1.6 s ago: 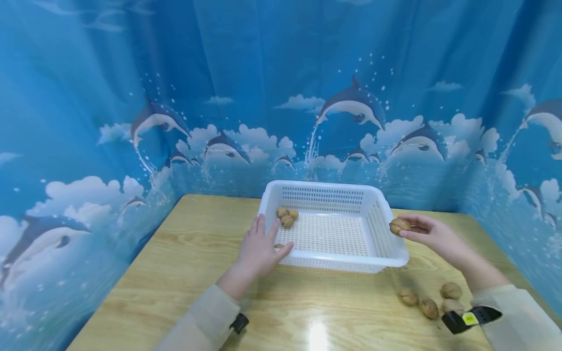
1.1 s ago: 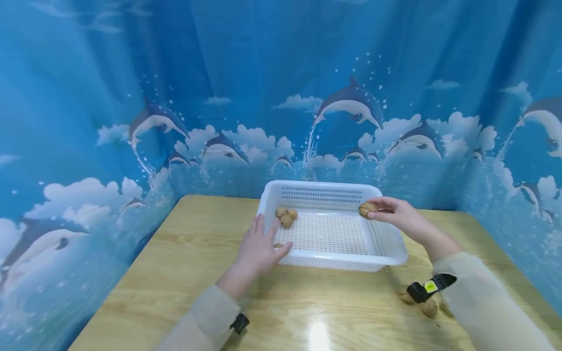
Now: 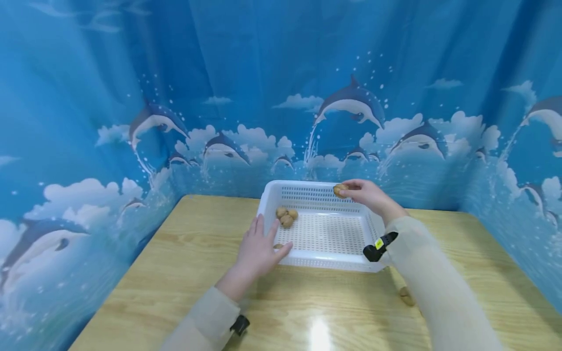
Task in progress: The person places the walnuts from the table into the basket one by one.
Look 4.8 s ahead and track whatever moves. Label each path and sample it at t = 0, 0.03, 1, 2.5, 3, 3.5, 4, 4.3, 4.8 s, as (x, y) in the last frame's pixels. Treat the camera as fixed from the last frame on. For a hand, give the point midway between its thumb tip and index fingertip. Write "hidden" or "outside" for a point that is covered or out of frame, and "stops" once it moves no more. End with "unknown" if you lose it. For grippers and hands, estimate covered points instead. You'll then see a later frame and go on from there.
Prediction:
brown walnut: (341, 190) (340, 190) (335, 192) (325, 251) stops
brown walnut: (452, 290) (452, 290) (452, 290) (452, 290) (452, 290) (452, 290) (450, 289) (449, 288) (444, 260)
right hand: (340, 189) (339, 189) (333, 190) (409, 220) (438, 252) (454, 280) (451, 285) (448, 283) (445, 258)

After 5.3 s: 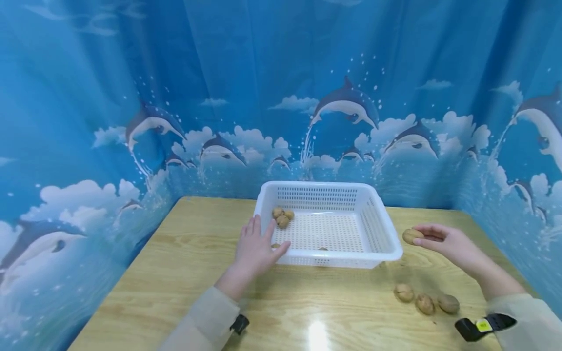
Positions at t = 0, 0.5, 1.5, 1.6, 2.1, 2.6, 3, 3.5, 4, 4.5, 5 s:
brown walnut: (413, 236) (386, 227) (347, 210) (343, 209) (338, 200) (339, 193) (342, 196) (333, 221) stops
right hand: (414, 233) (387, 225) (346, 211) (343, 209) (335, 200) (339, 193) (340, 195) (342, 188) (358, 185) (383, 206) (401, 228)

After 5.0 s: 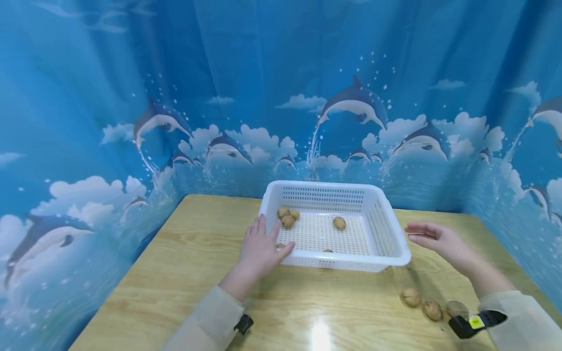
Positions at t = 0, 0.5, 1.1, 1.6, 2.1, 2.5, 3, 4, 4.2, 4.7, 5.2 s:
brown walnut: (411, 297) (411, 297) (410, 295) (412, 286) (427, 267) (435, 244) (414, 230) (363, 195) stops
right hand: (409, 231) (417, 270) (409, 296) (409, 287) (428, 266) (436, 244) (415, 227) (362, 193) stops

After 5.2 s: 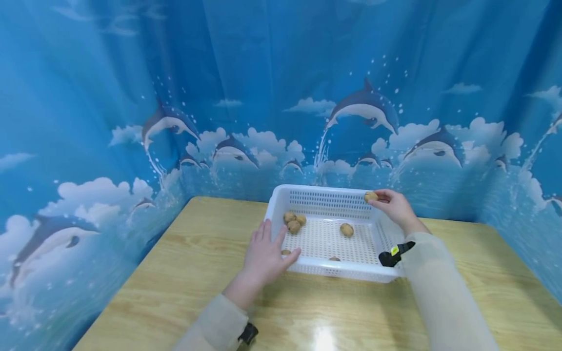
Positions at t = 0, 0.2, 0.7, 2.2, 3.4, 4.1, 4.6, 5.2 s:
brown walnut: (371, 197) (373, 263) stops
pale brown walnut: (471, 327) (471, 327) (471, 327) (471, 327) hidden (469, 279) (455, 257) (409, 226)
right hand: (370, 196) (370, 196) (373, 194) (454, 260) unknown

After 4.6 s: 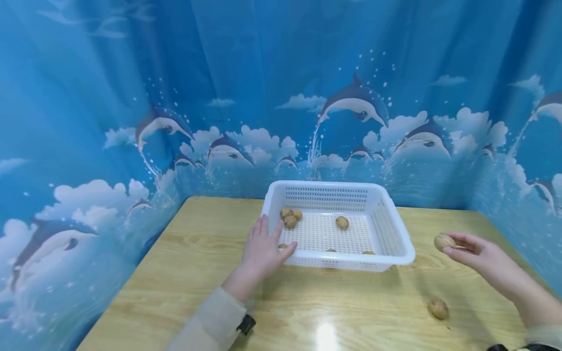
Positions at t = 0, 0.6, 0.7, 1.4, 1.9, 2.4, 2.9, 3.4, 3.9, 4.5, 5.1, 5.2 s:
pale brown walnut: (444, 243) (399, 215) (394, 211) (364, 193) (345, 180) (340, 181) (352, 190) (359, 193) (355, 226) stops
right hand: (444, 242) (401, 213) (395, 210) (362, 193) (346, 183) (347, 184) (353, 193) (352, 196) (355, 194) (369, 183) (386, 198) (388, 201)

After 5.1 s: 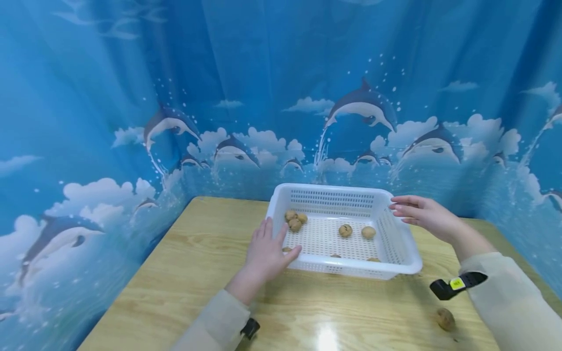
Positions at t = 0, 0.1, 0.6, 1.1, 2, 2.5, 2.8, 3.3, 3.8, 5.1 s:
brown walnut: (445, 319) (445, 319) (445, 319) (445, 319) (445, 319) (444, 318) (443, 318) (440, 302) (438, 271) (382, 213)
right hand: (393, 203) (395, 207) (406, 225) (420, 243) (443, 282) (441, 311) (440, 317) (438, 301) (434, 267) (381, 209)

